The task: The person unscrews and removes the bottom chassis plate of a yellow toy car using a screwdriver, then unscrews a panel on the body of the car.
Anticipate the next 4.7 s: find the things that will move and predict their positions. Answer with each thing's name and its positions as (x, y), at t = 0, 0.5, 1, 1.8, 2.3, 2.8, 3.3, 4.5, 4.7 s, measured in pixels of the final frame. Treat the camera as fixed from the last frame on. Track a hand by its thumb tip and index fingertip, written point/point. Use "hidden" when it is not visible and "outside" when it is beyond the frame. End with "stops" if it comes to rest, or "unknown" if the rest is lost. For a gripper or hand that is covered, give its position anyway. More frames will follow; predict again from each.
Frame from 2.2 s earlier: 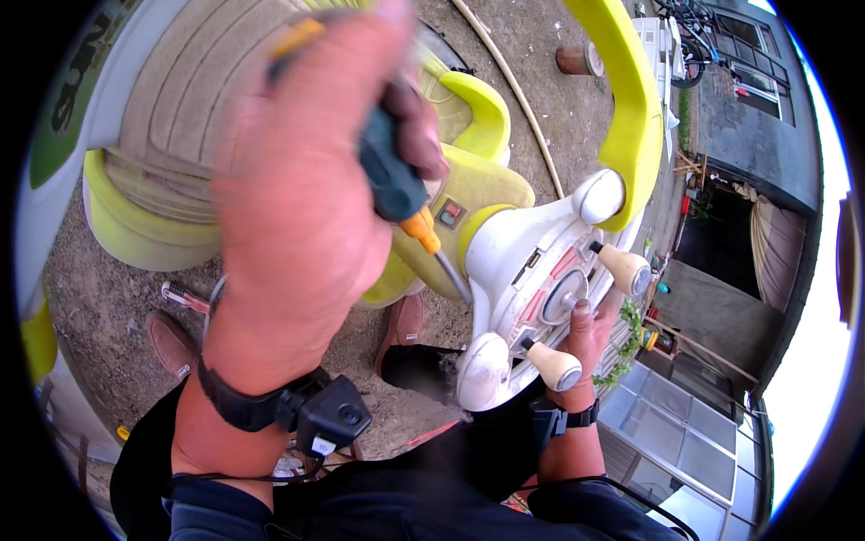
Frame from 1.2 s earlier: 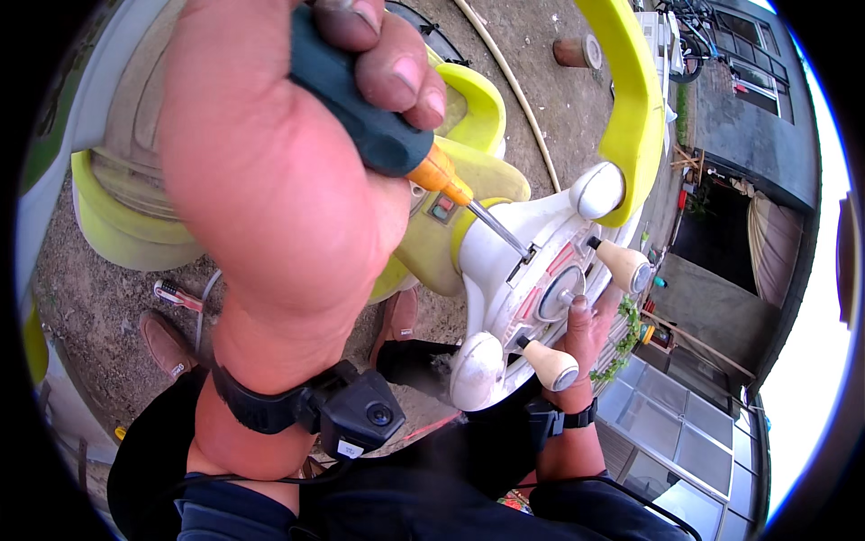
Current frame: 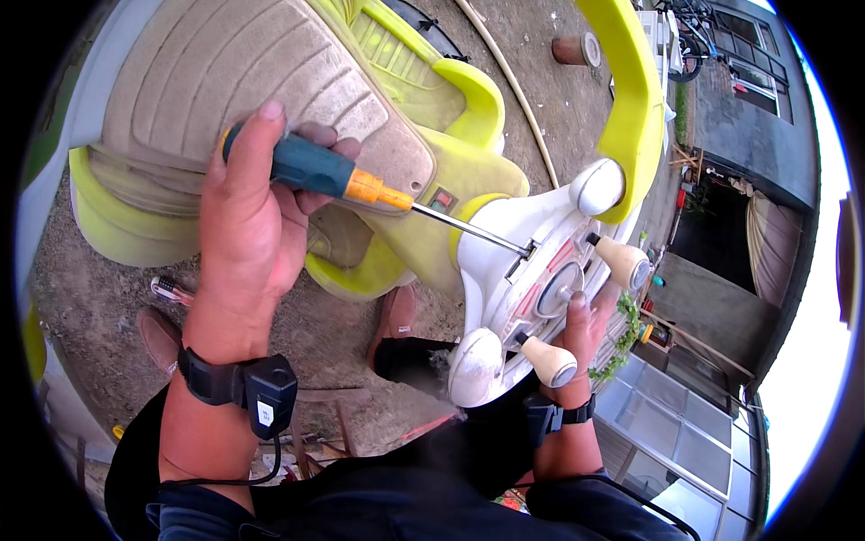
green and orange screwdriver: (345, 180) (398, 284) (310, 212) (340, 210) (333, 318) outside hidden outside outside
left hand: (264, 106)/(286, 115) (375, 248)/(390, 261) (213, 153)/(237, 161) (219, 165)/(246, 138) (272, 386)/(302, 326) outside unknown
right hand: (579, 296)/(605, 255) (569, 293)/(593, 255) (573, 289)/(604, 252) (569, 295)/(594, 254) (574, 301)/(602, 256) (585, 337)/(630, 289) (635, 377)/(662, 332) (646, 379)/(675, 337) (651, 375)/(678, 331)

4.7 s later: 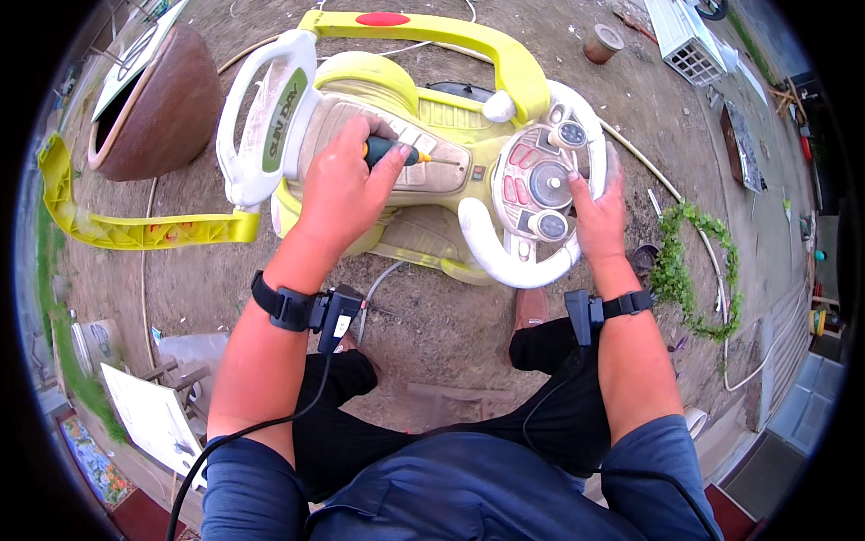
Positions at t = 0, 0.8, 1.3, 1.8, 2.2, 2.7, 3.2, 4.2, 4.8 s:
green and orange screwdriver: (401, 153) (468, 128) (481, 135) (482, 145) (484, 145) (491, 133) (479, 140) (482, 137) (481, 144)
left hand: (403, 151)/(381, 132) (457, 130)/(469, 113) (477, 127)/(474, 105) (473, 136)/(473, 110) (484, 125)/(479, 101) (497, 131)/(496, 102) (475, 127)/(474, 95) (485, 135)/(488, 101) (468, 128)/(478, 94)

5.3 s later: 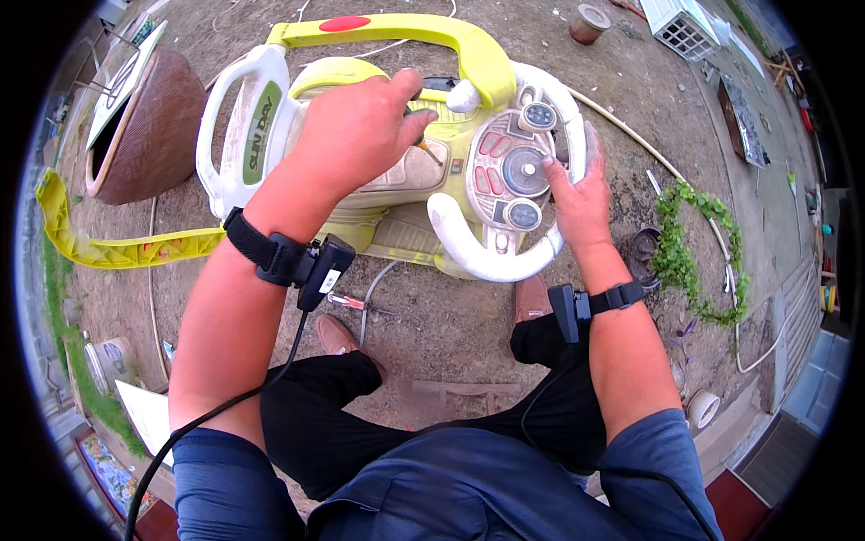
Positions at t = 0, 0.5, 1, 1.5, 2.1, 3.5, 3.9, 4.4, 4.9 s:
green and orange screwdriver: (419, 139) (412, 132) (408, 130) (358, 95) hidden hidden hidden hidden hidden
left hand: (418, 121)/(410, 89) (416, 126)/(406, 91) (416, 121)/(403, 87) (374, 100)/(370, 88) (439, 156)/(429, 151) (437, 153)/(425, 155) (439, 154)/(430, 149) (438, 152)/(430, 140) (440, 189)/(430, 181)
right hand: (547, 162)/(584, 127) (546, 160)/(583, 125) (545, 160)/(583, 126) (546, 159)/(583, 126) (542, 149)/(577, 116) stops

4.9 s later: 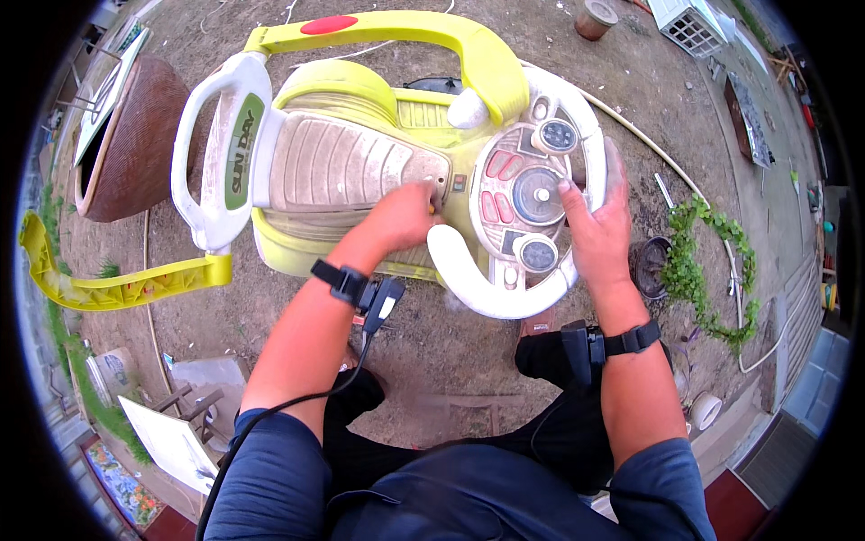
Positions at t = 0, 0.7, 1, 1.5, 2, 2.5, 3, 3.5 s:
green and orange screwdriver: hidden hidden hidden hidden (231, 316) (220, 385) hidden hidden
beige ribbed seat panel: (354, 165) (342, 188) (339, 178) (338, 176) (273, 179) (217, 255) (331, 419) (426, 407)
left hand: (442, 222)/(430, 211) (425, 227)/(429, 183) (417, 217)/(437, 168) (417, 213)/(432, 167) (286, 221)/(280, 130) (183, 304)/(163, 266) (320, 410)/(321, 383) (437, 389)/(438, 373)
right hand: (562, 186)/(604, 142) (557, 203)/(597, 159) (557, 198)/(599, 153) (556, 194)/(599, 150) (562, 204)/(603, 162) (565, 216)/(602, 172) (556, 228)/(598, 178) (552, 222)/(588, 176)

